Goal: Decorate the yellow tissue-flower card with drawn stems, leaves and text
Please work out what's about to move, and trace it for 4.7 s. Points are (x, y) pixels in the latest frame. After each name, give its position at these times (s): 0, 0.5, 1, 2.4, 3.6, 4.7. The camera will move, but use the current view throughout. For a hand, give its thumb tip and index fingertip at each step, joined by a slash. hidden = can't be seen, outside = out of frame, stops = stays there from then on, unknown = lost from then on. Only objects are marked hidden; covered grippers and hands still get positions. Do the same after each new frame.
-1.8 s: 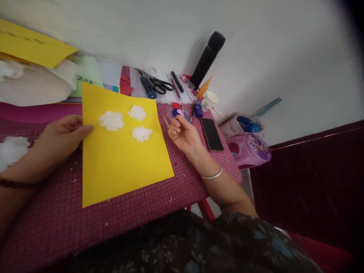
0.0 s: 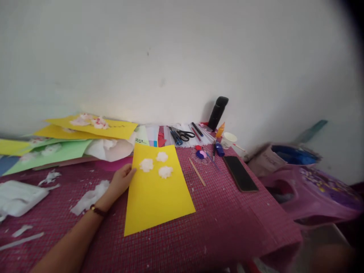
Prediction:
yellow card with white tissue flowers: (158, 187) (159, 183) (156, 187) (165, 192) (169, 197) (168, 192)
red pencil: (196, 132) (196, 132) (196, 132) (203, 151) (191, 166) (191, 169)
left hand: (139, 168)/(138, 172) (141, 168)/(141, 170) (138, 169)/(137, 171) (144, 174)/(142, 177) (146, 186)/(136, 196) (183, 244)/(191, 223)

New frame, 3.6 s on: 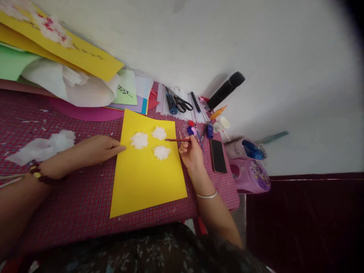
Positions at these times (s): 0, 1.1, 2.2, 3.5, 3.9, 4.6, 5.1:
red pencil: (180, 140) (181, 144) (185, 147) (177, 146) (176, 147) stops
left hand: (125, 148)/(111, 157) (156, 205)/(167, 189) (155, 203)/(166, 192) (156, 201)/(166, 191) (155, 202)/(166, 191) (150, 219)/(165, 192) (151, 217)/(165, 192)
right hand: (190, 133)/(187, 140) (186, 142)/(183, 144) (186, 145)/(182, 147) (176, 144)/(173, 146) (176, 146)/(173, 148) (179, 147)/(176, 150) (175, 149)/(171, 149)

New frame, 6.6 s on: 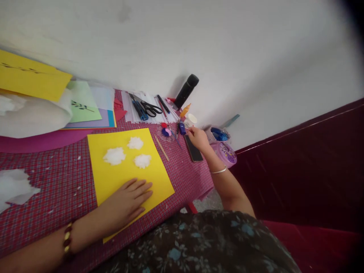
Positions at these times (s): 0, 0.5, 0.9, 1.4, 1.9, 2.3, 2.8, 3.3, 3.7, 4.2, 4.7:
black brush pen with gray end: (177, 130) (177, 130) (177, 130) (170, 148) (158, 182) (163, 191) (211, 151) (168, 169) (168, 146) (156, 147) (155, 148)
gray pen cap: hidden hidden hidden hidden (140, 169) (162, 163) (190, 154) (161, 180) (140, 198) (140, 205) (141, 206)
left hand: (143, 206)/(152, 195) (143, 205)/(153, 194) (144, 205)/(153, 194) (144, 207)/(153, 194) (139, 202)/(156, 191) (146, 204)/(137, 210) (128, 203)/(113, 227) (143, 189)/(134, 195) (139, 201)/(130, 205) (135, 205)/(133, 212) (132, 205)/(134, 212)
right hand: (188, 132)/(186, 133) (176, 136)/(178, 136) (177, 134)/(180, 132) (175, 128)/(178, 126) (157, 185)/(160, 185) (166, 200)/(153, 196) (200, 144)/(197, 154) (172, 159)/(171, 170) (166, 143)/(167, 143) (152, 146)/(153, 148) (149, 146)/(151, 148)

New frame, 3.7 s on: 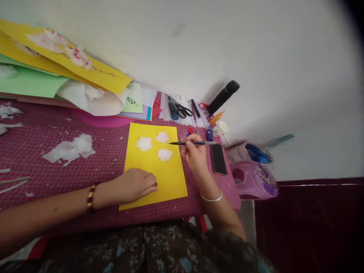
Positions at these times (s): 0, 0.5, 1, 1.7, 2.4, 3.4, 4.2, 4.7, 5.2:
black brush pen with gray end: (191, 143) (180, 145) (179, 145) (180, 146) (179, 144) (183, 163) (178, 167) (176, 172) (178, 169)
gray pen cap: (155, 185) (153, 192) (154, 193) (153, 193) (153, 191) hidden hidden hidden hidden
left hand: (153, 186)/(146, 188) (149, 190)/(147, 195) (147, 189)/(147, 195) (150, 190)/(148, 194) (152, 187)/(147, 194) (154, 189)/(146, 192) (154, 195)/(145, 194) stops
right hand: (190, 140)/(191, 141) (176, 142)/(177, 144) (174, 142)/(175, 144) (175, 144)/(176, 147) (174, 141)/(175, 143) (177, 159)/(175, 158) (172, 165)/(170, 164) stops

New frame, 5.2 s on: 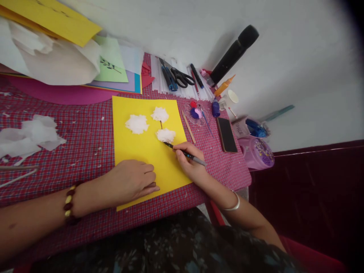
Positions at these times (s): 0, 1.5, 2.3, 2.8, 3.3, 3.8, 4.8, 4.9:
black brush pen with gray end: (185, 153) (180, 176) (187, 155) (187, 152) (186, 157) (184, 165) (172, 197) (173, 192)
left hand: (159, 187)/(147, 187) (137, 139)/(128, 142) (137, 139)/(127, 142) (136, 139)/(126, 142) (137, 140)/(126, 142) (138, 139)/(127, 141) stops
right hand: (177, 151)/(173, 151) (170, 175)/(167, 180) (178, 153)/(177, 152) (178, 150)/(176, 148) (179, 154)/(177, 155) (176, 164)/(174, 165) (164, 204)/(162, 206) (166, 200)/(163, 199)

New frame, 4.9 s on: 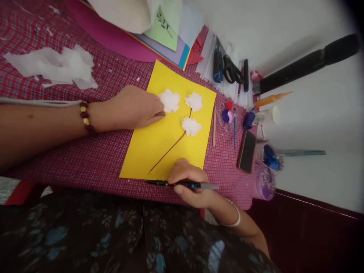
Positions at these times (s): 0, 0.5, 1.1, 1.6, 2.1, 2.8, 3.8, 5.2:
black brush pen with gray end: (183, 184) (210, 125) (186, 184) (177, 191) (184, 188) (184, 188) (216, 140) (200, 129)
left hand: (162, 114)/(152, 112) (162, 114)/(151, 114) (162, 114)/(153, 111) (163, 115)/(152, 111) (162, 114)/(152, 112) (162, 115)/(151, 111) (162, 114)/(152, 114) (155, 103)/(143, 107)
right hand: (173, 189)/(171, 186) (208, 121)/(203, 120) (183, 184)/(183, 181) (174, 190)/(174, 189) (181, 186)/(181, 185) (183, 186)/(182, 186) (213, 136)/(209, 133) (197, 125)/(193, 123)

